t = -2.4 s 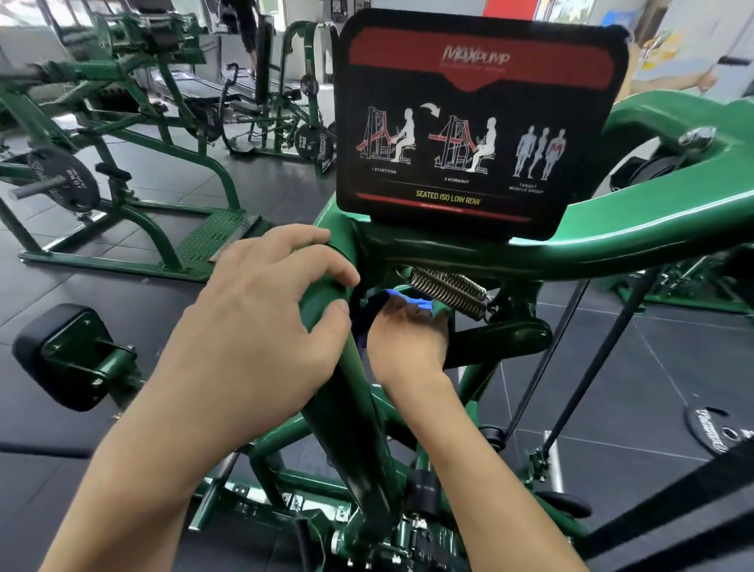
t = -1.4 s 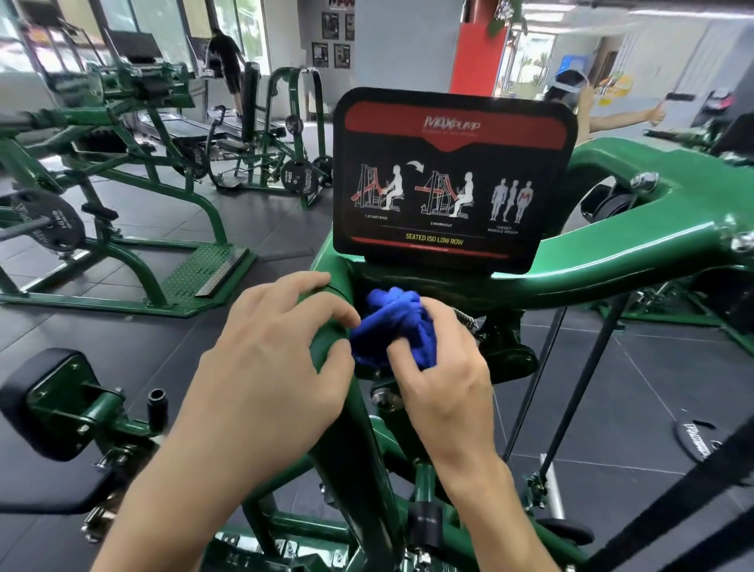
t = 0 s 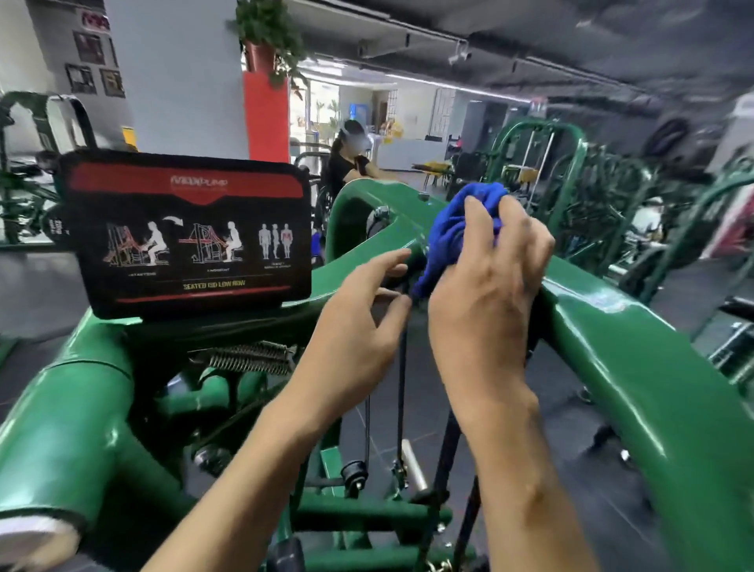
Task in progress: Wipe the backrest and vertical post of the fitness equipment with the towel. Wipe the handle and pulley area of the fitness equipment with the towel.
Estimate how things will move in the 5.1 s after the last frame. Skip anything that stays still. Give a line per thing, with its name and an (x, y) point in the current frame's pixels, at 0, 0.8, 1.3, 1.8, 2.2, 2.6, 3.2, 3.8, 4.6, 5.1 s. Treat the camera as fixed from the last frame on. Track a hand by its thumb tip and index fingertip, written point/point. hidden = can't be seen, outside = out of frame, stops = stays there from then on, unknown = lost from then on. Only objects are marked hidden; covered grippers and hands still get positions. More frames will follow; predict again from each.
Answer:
blue towel: (462, 230) (612, 368) (686, 498) outside outside outside outside outside (623, 354) (623, 310)
left hand: (405, 297)/(413, 251) (596, 343)/(611, 306) unknown
right hand: (483, 255)/(487, 209) (612, 370)/(620, 321) unknown

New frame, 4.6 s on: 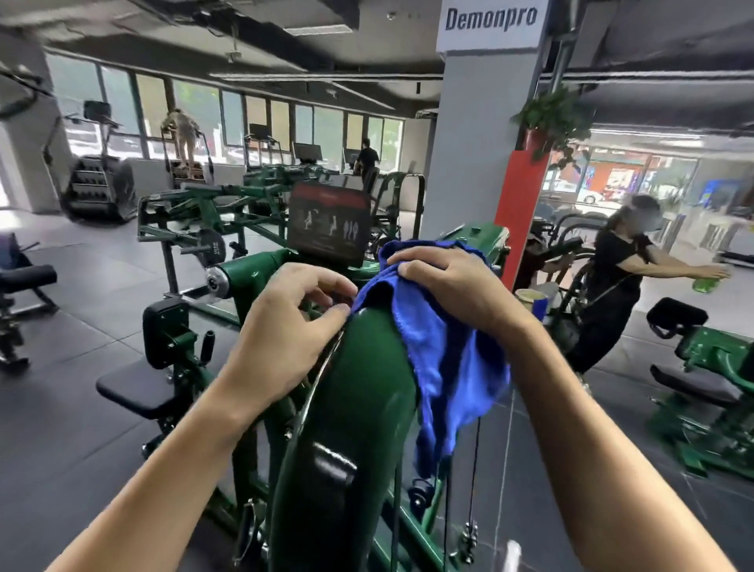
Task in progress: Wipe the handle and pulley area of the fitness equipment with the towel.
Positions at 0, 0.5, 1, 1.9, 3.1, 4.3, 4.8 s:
blue towel: (445, 336) (471, 309) (475, 313) (377, 444) outside outside outside
left hand: (346, 308)/(355, 291) (430, 277)/(420, 260) (471, 307)/(440, 283) (341, 552)/(342, 534) outside/(302, 566) outside outside
right hand: (402, 263)/(384, 263) (450, 290)/(410, 254) (443, 320)/(415, 263) (380, 469)/(352, 466) (365, 535)/(329, 477) outside outside

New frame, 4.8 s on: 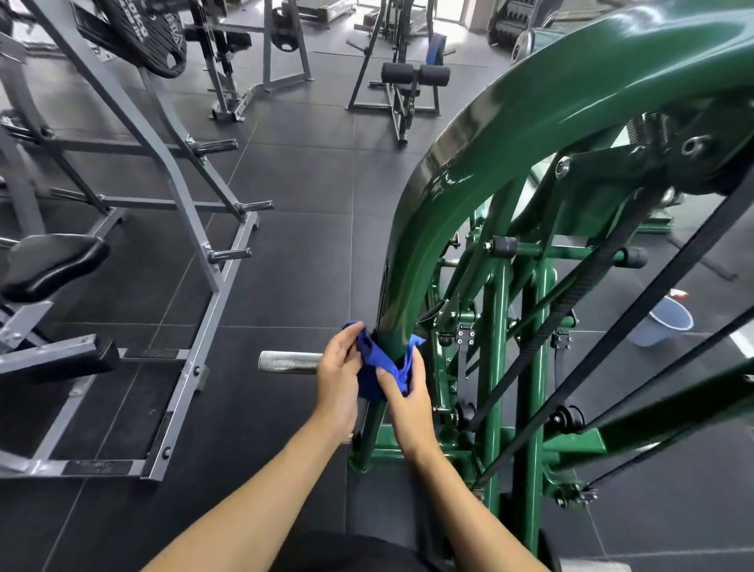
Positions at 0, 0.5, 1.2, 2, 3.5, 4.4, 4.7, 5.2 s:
blue towel: (383, 363) (378, 365) (389, 393) (434, 295) outside outside outside outside
left hand: (361, 359)/(362, 331) (373, 334)/(389, 342) (360, 396)/(359, 387) (419, 301)/(420, 288) outside outside outside outside
right hand: (379, 374)/(396, 342) (388, 390)/(389, 340) (408, 394)/(397, 366) (467, 294)/(441, 283) outside outside outside outside

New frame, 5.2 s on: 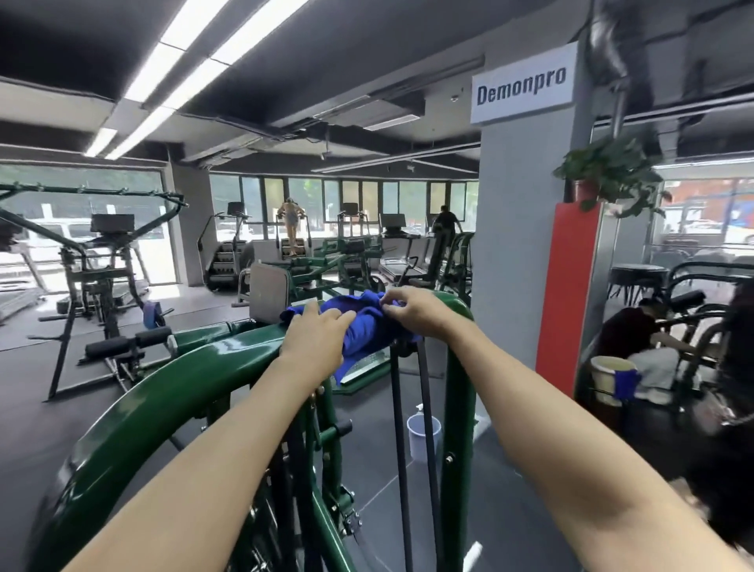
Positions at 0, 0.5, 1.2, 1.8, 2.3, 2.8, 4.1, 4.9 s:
blue towel: (363, 328) (358, 329) (396, 307) (353, 321) (375, 310) (336, 303) (347, 314) (359, 312)
left hand: (338, 350)/(350, 308) (344, 348)/(352, 306) (377, 343)/(374, 310) (328, 375)/(334, 331) (374, 331)/(372, 297) (345, 301)/(331, 309) (332, 325)/(327, 313) (364, 346)/(359, 293)
right hand: (386, 310)/(383, 311) (382, 312)/(379, 310) (419, 305)/(410, 296) (380, 346)/(362, 330) (398, 323)/(385, 300) (353, 299)/(334, 297) (372, 284)/(366, 296) (386, 305)/(367, 296)

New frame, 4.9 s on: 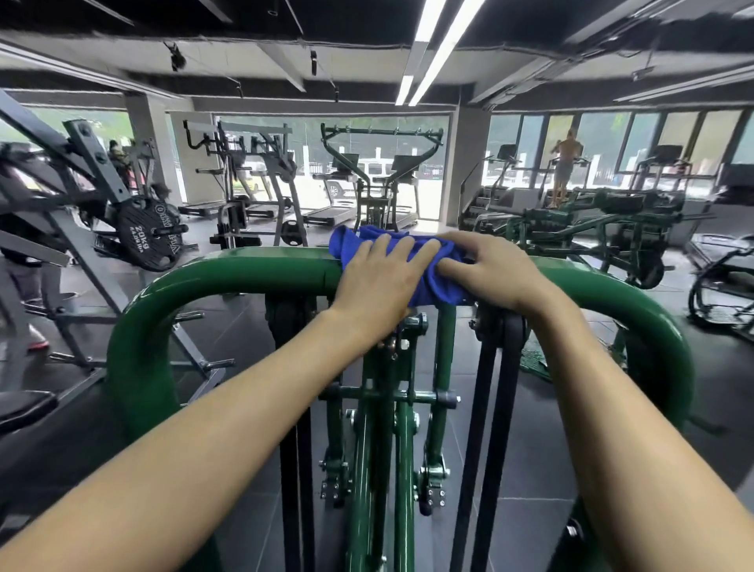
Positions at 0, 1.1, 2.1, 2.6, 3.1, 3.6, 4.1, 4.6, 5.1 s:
blue towel: (406, 262) (382, 321) (315, 331) (311, 342) (312, 357) (249, 339) (295, 322) (294, 320) (292, 340)
left hand: (409, 310)/(423, 237) (349, 382)/(359, 342) (272, 428)/(276, 402) (276, 419)/(278, 397) (275, 412)/(270, 395) (257, 419)/(253, 405) (263, 318)/(261, 293) (261, 316)/(273, 298) (256, 342)/(272, 335)
right hand: (435, 261)/(427, 244) (424, 308)/(404, 292) (307, 327)/(297, 353) (308, 314)/(296, 325) (293, 370)/(276, 389) (220, 368)/(217, 388) (292, 325)/(299, 340) (274, 333)/(281, 351) (291, 356)/(270, 361)

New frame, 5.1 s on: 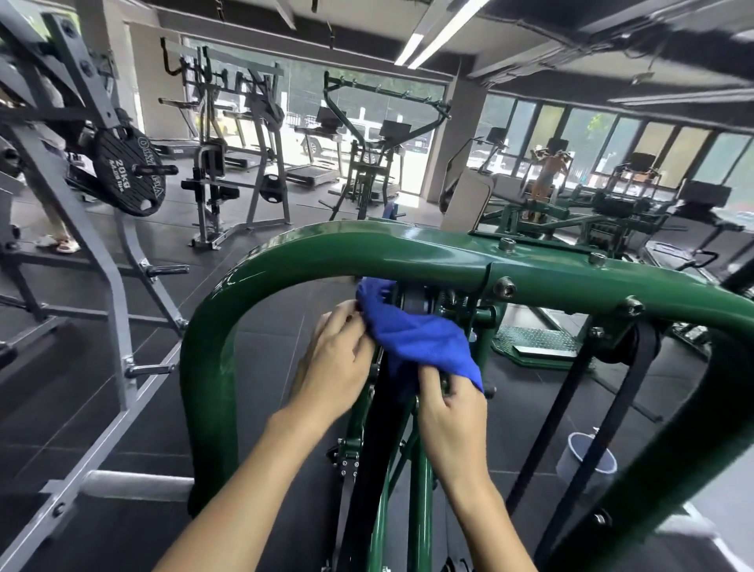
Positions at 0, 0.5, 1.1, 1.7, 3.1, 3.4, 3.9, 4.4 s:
blue towel: (418, 336) (410, 345) (533, 379) (650, 346) (624, 372) (643, 406) (488, 445) (402, 411)
left hand: (366, 333)/(372, 323) (371, 341)/(383, 322) (484, 374)/(475, 376) (620, 347)/(609, 326) (614, 400)/(613, 356) (583, 424)/(574, 365) (449, 481)/(456, 426) (367, 458)/(362, 422)
right hand: (428, 357)/(414, 363) (419, 358)/(407, 367) (548, 373)/(537, 370) (631, 342)/(641, 348) (630, 385)/(616, 360) (653, 428)/(633, 398) (491, 445)/(486, 434) (413, 370)/(403, 372)

